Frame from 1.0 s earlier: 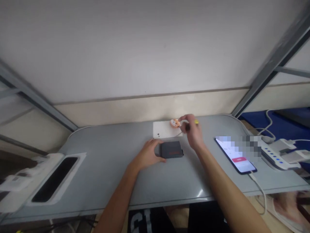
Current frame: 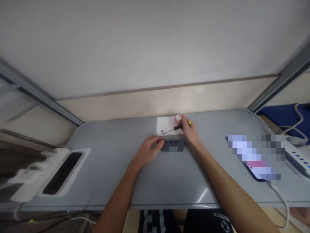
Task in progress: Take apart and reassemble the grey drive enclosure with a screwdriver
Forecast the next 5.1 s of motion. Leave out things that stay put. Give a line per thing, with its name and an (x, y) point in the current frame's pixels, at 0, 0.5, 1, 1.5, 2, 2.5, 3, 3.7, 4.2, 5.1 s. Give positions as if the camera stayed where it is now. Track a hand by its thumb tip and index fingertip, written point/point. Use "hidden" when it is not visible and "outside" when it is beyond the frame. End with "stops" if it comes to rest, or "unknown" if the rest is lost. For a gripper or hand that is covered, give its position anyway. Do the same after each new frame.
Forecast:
black screwdriver with yellow cap: (179, 127) (184, 127) (184, 130) (183, 130) (183, 131) (185, 130) (178, 126) (178, 128) (182, 126) (194, 130)
grey drive enclosure cover: (172, 144) (171, 141) (172, 142) (172, 142) (172, 142) (173, 142) (170, 140) (165, 141) (166, 142) (171, 142)
enclosure base with green circuit board: (172, 148) (172, 145) (172, 146) (172, 146) (172, 146) (173, 146) (170, 144) (165, 146) (166, 146) (171, 146)
left hand: (164, 142)/(164, 145) (166, 147)/(165, 142) (167, 147)/(165, 140) (165, 146)/(163, 142) (166, 145)/(164, 144) (165, 145)/(165, 144) (162, 144)/(163, 145) (154, 140)/(156, 141) (154, 140)/(158, 139) (167, 143)/(171, 141)
right hand: (182, 115)/(179, 125) (192, 112)/(187, 124) (191, 115)/(186, 127) (190, 116)/(186, 128) (189, 117)/(186, 128) (190, 116)/(186, 127) (184, 118)/(180, 126) (183, 119)/(179, 126) (190, 116)/(183, 123) (199, 117)/(197, 126)

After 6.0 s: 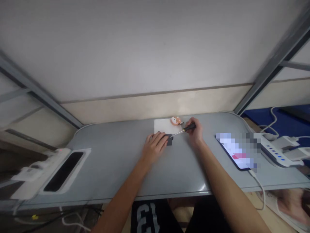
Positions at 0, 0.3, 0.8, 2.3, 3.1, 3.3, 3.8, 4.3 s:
black screwdriver with yellow cap: (188, 128) (188, 128) (185, 126) (185, 124) (182, 128) (179, 129) stops
grey drive enclosure cover: (168, 139) (167, 139) (168, 140) (167, 146) (169, 141) stops
left hand: (165, 141)/(169, 138) (164, 141)/(170, 138) (161, 141)/(166, 137) (160, 141)/(162, 139) (160, 137)/(159, 148) (156, 135)/(161, 139) (162, 145)/(161, 137) (163, 144)/(162, 139)
right hand: (191, 117)/(190, 124) (191, 117)/(190, 125) (191, 117)/(187, 124) (193, 116)/(188, 122) (188, 116)/(185, 125) (184, 118)/(182, 126) stops

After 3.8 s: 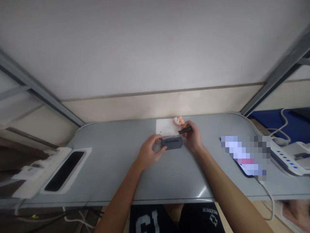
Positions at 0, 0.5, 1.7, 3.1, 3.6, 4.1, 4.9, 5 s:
black screwdriver with yellow cap: (183, 131) (183, 131) (194, 127) stops
left hand: (164, 147)/(163, 139) (165, 146)/(164, 141) (164, 134)/(167, 133) (174, 141)/(173, 136) stops
right hand: (187, 120)/(185, 129) (187, 121)/(185, 129) (201, 116)/(196, 124) (197, 117)/(195, 125) stops

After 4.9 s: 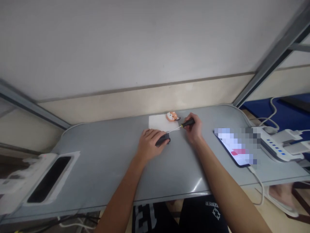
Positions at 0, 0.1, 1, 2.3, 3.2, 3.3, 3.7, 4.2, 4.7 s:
black screwdriver with yellow cap: (186, 124) (186, 123) (189, 122) (192, 139) (177, 140) (178, 140) (183, 133) (181, 135) (177, 140)
grey drive enclosure cover: (163, 139) (163, 139) (168, 138) (162, 134) (161, 134) (160, 134) (150, 130) (153, 134) (160, 136)
left hand: (168, 138)/(166, 135) (167, 139)/(166, 135) (170, 140)/(170, 137) (155, 129)/(158, 128) (150, 128)/(154, 132) (148, 128)/(152, 131) (139, 127)/(144, 130) (141, 128)/(147, 133) (148, 130)/(151, 136)
right hand: (190, 113)/(189, 120) (190, 112)/(189, 120) (195, 111)/(194, 118) (199, 127)/(196, 138) (182, 129)/(179, 138) (182, 130)/(179, 139) (188, 124)/(184, 133) (186, 125)/(182, 133) (182, 129)/(179, 138)

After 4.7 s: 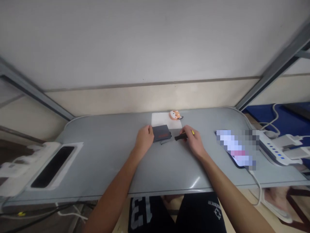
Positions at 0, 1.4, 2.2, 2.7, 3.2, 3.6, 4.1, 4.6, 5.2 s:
black screwdriver with yellow cap: (179, 137) (182, 133) (185, 130) (185, 129) (185, 130) (178, 134) (178, 141) (178, 141) (183, 135)
grey drive enclosure cover: (161, 133) (165, 134) (162, 135) (162, 135) (158, 143) (153, 146) (153, 147) stops
left hand: (150, 126)/(153, 133) (164, 142)/(164, 137) (159, 121)/(159, 122) (156, 126)/(157, 123) (153, 135)/(157, 128) (154, 132)/(158, 132) (157, 133)/(160, 134) (157, 134)/(161, 135) (165, 143)/(166, 141)
right hand: (184, 126)/(181, 135) (190, 123)/(184, 132) (195, 121)/(188, 127) (194, 120)/(187, 128) (193, 122)/(188, 130) (183, 124)/(179, 133) (181, 127)/(179, 138) (181, 127)/(179, 138) (190, 124)/(185, 133)

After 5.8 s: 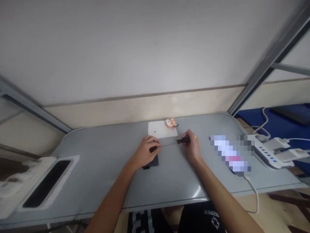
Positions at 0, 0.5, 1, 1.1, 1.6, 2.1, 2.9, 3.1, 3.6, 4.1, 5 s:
black screwdriver with yellow cap: (181, 140) (183, 139) (183, 143) (182, 147) (186, 149) (189, 143) (187, 145) (183, 146) (181, 139) (168, 132) (171, 132)
grey drive enclosure cover: (152, 157) (150, 155) (150, 156) (151, 156) (161, 154) (166, 152) (179, 147) (175, 150) stops
left hand: (160, 147)/(161, 149) (156, 131)/(157, 133) (151, 155)/(154, 144) (152, 158)/(155, 144) (158, 164)/(158, 146) (161, 166)/(161, 148) (157, 163)/(159, 145) (159, 162)/(161, 147) (162, 160)/(164, 152) stops
right hand: (189, 130)/(183, 138) (190, 130)/(185, 137) (188, 131)/(185, 141) (186, 133)/(184, 144) (188, 137)/(189, 147) (198, 133)/(192, 143) (195, 132)/(190, 143) (190, 135)/(185, 144) (173, 135)/(175, 142) (171, 127)/(163, 124) (175, 121)/(170, 128)

